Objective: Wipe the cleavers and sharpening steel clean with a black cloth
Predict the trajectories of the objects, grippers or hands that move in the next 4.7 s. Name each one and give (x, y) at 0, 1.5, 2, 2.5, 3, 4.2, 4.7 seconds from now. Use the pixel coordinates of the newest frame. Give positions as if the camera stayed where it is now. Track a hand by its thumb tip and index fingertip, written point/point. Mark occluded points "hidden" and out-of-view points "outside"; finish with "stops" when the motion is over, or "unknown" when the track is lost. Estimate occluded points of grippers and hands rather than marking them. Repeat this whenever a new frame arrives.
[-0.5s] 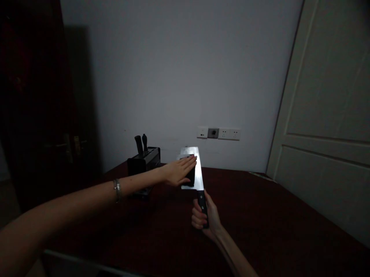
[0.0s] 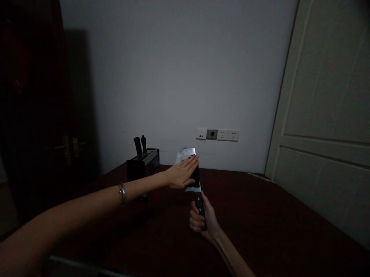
black cloth: (194, 174) (200, 170) (198, 175) (194, 173) (191, 165) hidden (197, 181)
left hand: (196, 182)/(199, 163) (203, 176)/(200, 159) (201, 183)/(200, 164) (197, 180)/(196, 162) (192, 170)/(193, 155) unknown

